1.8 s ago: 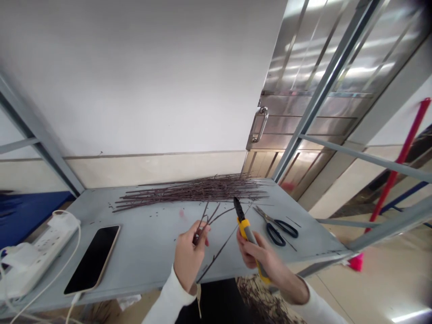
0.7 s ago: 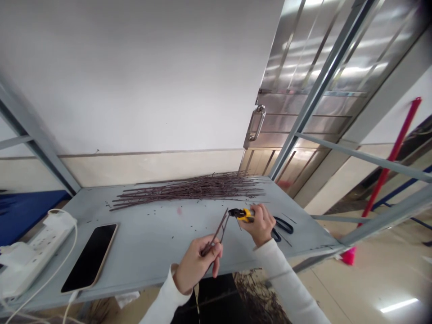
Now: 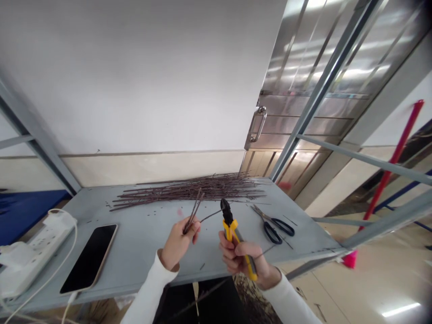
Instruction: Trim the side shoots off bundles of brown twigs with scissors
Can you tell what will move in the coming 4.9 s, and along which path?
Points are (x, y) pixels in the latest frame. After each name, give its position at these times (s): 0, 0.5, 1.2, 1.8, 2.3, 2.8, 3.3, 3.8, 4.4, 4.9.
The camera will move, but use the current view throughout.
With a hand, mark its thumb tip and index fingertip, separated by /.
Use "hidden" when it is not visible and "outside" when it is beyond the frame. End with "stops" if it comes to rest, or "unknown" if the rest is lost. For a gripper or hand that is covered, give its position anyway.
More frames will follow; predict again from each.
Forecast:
yellow-handled cutting pliers: (233, 233) (238, 220) (240, 213) (235, 220) (236, 242) (236, 230) (242, 220) (240, 235) (310, 239) (240, 228)
small bunch of brown twigs: (188, 225) (195, 238) (192, 236) (188, 229) (187, 229) (195, 238) (186, 238) stops
left hand: (202, 221)/(196, 235) (212, 237)/(210, 247) (207, 231)/(205, 243) (200, 224)/(198, 234) (199, 223)/(197, 233) (212, 235)/(204, 248) (205, 235)/(197, 246) (210, 237)/(200, 244) (204, 239)/(197, 248) (204, 232)/(202, 244)
right hand: (236, 254)/(234, 246) (238, 235)/(239, 227) (241, 217)/(246, 201) (232, 229)/(234, 229) (232, 254)/(232, 258) (227, 241)/(227, 237) (244, 222)/(247, 214) (237, 247)/(237, 242) (287, 245)/(284, 248) (243, 238)/(246, 231)

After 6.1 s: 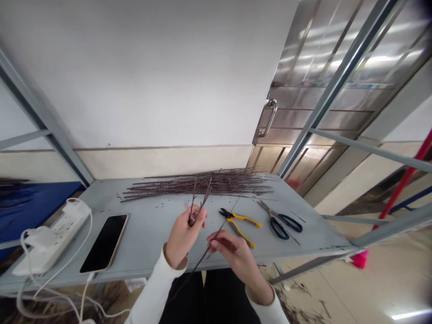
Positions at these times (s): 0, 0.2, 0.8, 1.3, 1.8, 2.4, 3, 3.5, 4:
dark-handled scissors: (278, 219) (278, 219) (278, 219) (278, 219) (276, 218) (274, 215) (290, 210) (241, 210) (226, 206)
small bunch of brown twigs: (193, 220) (193, 219) (197, 216) (195, 214) (196, 211) (195, 206) (193, 209) stops
left hand: (206, 210)/(206, 221) (206, 212)/(203, 216) (212, 215)/(209, 211) (210, 208)/(207, 208) (210, 209)/(207, 205) (210, 203)/(204, 203) (208, 204)/(200, 205) (208, 206)/(199, 208) (212, 208)/(200, 209)
right hand: (212, 241)/(208, 243) (208, 235)/(204, 236) (207, 218)/(206, 222) (264, 215)/(264, 212) (284, 223)/(284, 215) (277, 222)/(280, 217) (295, 219)/(298, 213) (240, 227)/(243, 224) (229, 225)/(238, 221)

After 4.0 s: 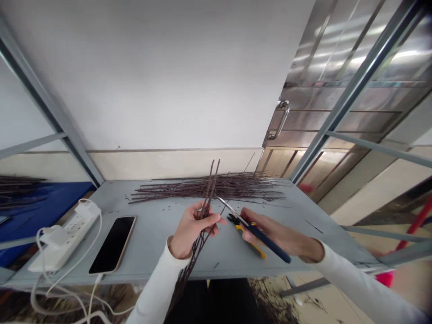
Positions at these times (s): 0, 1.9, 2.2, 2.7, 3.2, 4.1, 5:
dark-handled scissors: (252, 229) (266, 238) (259, 241) (256, 236) (265, 239) (294, 220) (294, 217)
small bunch of brown twigs: (203, 218) (209, 221) (206, 231) (204, 220) (219, 229) (205, 220) (196, 222)
left hand: (222, 215)/(209, 216) (227, 222)/(213, 225) (227, 233)/(210, 227) (222, 218)/(208, 223) (216, 229)/(222, 224) (222, 220)/(209, 224) (216, 220)/(210, 217)
right hand: (241, 235)/(250, 230) (248, 237)/(262, 228) (242, 243)/(253, 229) (238, 237)/(250, 235) (242, 237)/(261, 233) (288, 221)/(298, 221) (310, 285)/(306, 278)

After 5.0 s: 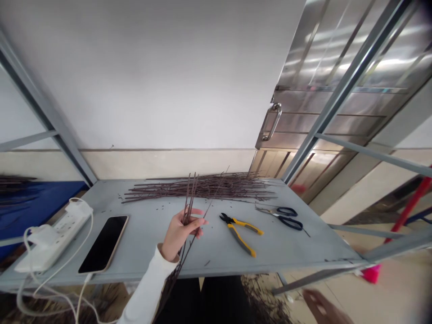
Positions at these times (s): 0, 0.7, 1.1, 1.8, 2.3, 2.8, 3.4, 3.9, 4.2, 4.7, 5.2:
yellow-handled cutting pliers: (238, 228) (239, 228) (241, 224) (240, 230) (238, 231) (236, 232) (231, 228) (220, 230) (222, 244) (226, 232) (229, 247)
small bunch of brown twigs: (186, 221) (181, 225) (186, 225) (190, 224) (188, 225) (192, 229) (192, 227) (193, 219) (190, 222) (194, 229) (194, 228)
left hand: (205, 219)/(201, 216) (203, 222)/(200, 225) (208, 224)/(205, 226) (211, 221)/(209, 225) (211, 221)/(208, 223) (217, 227)/(214, 228) (216, 226)/(210, 229) (212, 217)/(209, 221) (210, 223)/(209, 226) (212, 229)/(212, 233) (213, 236)/(211, 239)
right hand: (297, 282)/(294, 275) (245, 239)/(245, 236) (242, 235)/(241, 227) (243, 243)/(238, 229) (242, 242)/(237, 230) (238, 242)/(236, 233) (235, 235)/(234, 220) (215, 247)/(216, 239) (229, 275)/(220, 260) (226, 243)/(224, 229) (230, 268)/(230, 258)

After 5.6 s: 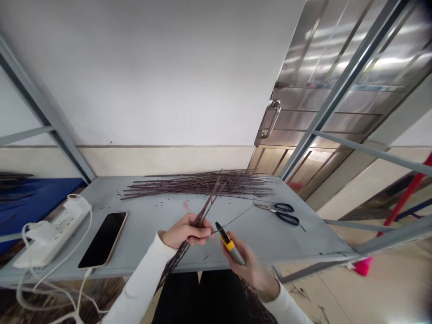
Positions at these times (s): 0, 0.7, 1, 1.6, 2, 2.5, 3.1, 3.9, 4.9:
yellow-handled cutting pliers: (229, 244) (232, 237) (231, 251) (267, 214) (261, 216) (250, 214) stops
small bunch of brown twigs: (196, 225) (194, 223) (196, 225) (189, 219) (192, 215) (197, 190) (209, 208) (211, 204) (205, 218)
left hand: (214, 232)/(211, 237) (215, 230)/(209, 237) (216, 234)/(210, 242) (207, 218)/(203, 225) (210, 209)/(212, 216) (213, 178)/(224, 188) (190, 182)/(201, 174) (192, 235)/(203, 244) (186, 257)/(187, 269)
right hand: (228, 264)/(224, 247) (234, 254)/(235, 245) (237, 285)/(229, 271) (259, 220)/(265, 210) (258, 226)/(263, 219) (239, 212)/(244, 208) (194, 233)/(189, 235) (221, 194)/(213, 188) (197, 236)/(196, 234)

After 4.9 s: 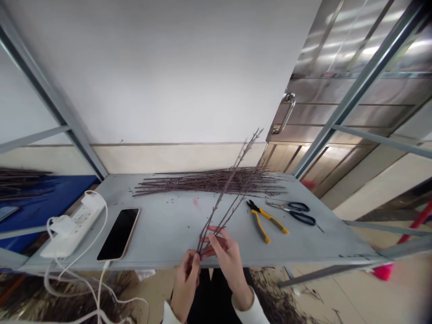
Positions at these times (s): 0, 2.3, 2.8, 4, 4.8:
small bunch of brown twigs: (217, 216) (206, 224) (209, 218) (205, 209) (206, 211)
left hand: (199, 254)/(200, 266) (188, 245)/(188, 240) (214, 205)/(213, 205) (207, 205)/(208, 206) (211, 204)/(211, 205)
right hand: (211, 234)/(209, 232) (201, 236)/(202, 239) (206, 232)/(204, 239) (276, 217)/(268, 214) (284, 215)/(284, 210)

